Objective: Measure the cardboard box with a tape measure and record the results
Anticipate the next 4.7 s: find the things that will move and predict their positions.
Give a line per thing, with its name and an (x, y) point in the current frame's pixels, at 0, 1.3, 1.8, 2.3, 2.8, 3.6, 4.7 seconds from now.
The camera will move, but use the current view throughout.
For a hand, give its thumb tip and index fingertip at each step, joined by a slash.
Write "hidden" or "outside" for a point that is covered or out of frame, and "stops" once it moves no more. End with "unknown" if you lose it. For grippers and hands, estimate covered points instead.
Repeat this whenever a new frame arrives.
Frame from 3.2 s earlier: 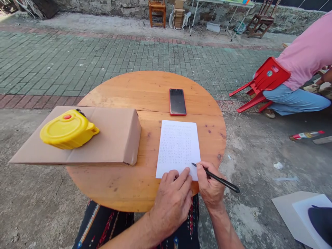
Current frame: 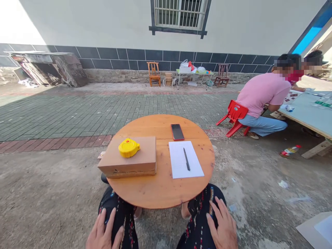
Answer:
yellow tape measure: (129, 147) (123, 147) (150, 151) (173, 178) (166, 181) (161, 180) (162, 181)
right hand: (209, 215)/(209, 203) (117, 157)/(129, 135) (141, 160)/(151, 141) (170, 184)/(172, 167) (164, 188)/(163, 172) (158, 171)/(162, 160) (159, 163)/(159, 159)

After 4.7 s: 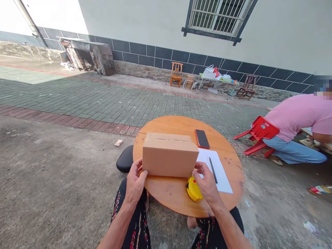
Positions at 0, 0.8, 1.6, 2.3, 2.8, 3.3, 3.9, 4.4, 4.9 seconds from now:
yellow tape measure: (195, 189) (196, 188) (201, 243) outside outside (234, 219) (214, 142) stops
left hand: (146, 170)/(145, 159) (143, 172)/(140, 163) (190, 230)/(187, 230) outside unknown
right hand: (193, 169)/(192, 165) (195, 196)/(196, 177) outside/(192, 228) outside outside unknown

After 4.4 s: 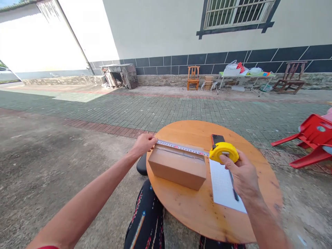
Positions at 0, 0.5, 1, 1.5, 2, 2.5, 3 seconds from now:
yellow tape measure: (224, 152) (226, 153) (224, 153) (224, 154) (220, 177) (184, 198) (168, 201)
left hand: (157, 141)/(154, 145) (160, 142)/(155, 146) (160, 142)/(156, 146) (160, 141)/(154, 147) (159, 131)/(159, 137) (181, 140)/(178, 145) (181, 144)/(179, 148)
right hand: (220, 154)/(225, 148) (222, 155)/(225, 148) (222, 157)/(224, 149) (222, 158)/(225, 150) (210, 182)/(221, 169) (171, 201)/(189, 180) (156, 208)/(171, 185)

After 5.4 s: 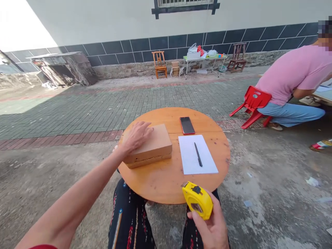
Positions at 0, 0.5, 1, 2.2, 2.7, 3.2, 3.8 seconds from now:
yellow tape measure: (198, 200) (175, 217) (160, 203) (153, 169) (138, 171) (137, 171) (146, 167)
left hand: (151, 130)/(153, 131) (165, 200)/(162, 203) (134, 143)/(133, 146) (147, 128)/(145, 127) unknown
right hand: (197, 208)/(201, 193) (182, 219)/(180, 205) unknown

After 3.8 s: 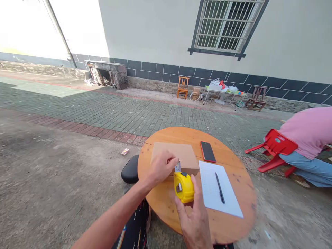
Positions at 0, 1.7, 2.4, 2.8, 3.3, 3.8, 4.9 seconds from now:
black pen: (220, 188) (220, 188) (219, 187) (227, 187) outside outside (227, 204)
yellow tape measure: (184, 187) (169, 147) stops
brown cardboard box: (176, 156) (170, 162) (161, 156) stops
left hand: (177, 158)/(175, 164) (154, 171)/(152, 164) (133, 221)/(127, 199) (134, 230)/(132, 214) (141, 230)/(138, 214) outside/(206, 248) (208, 220)/(211, 207)
right hand: (181, 195)/(191, 177) (193, 166)/(195, 159) (224, 192)/(223, 192) (225, 190)/(227, 195) outside outside (212, 194)/(212, 199)

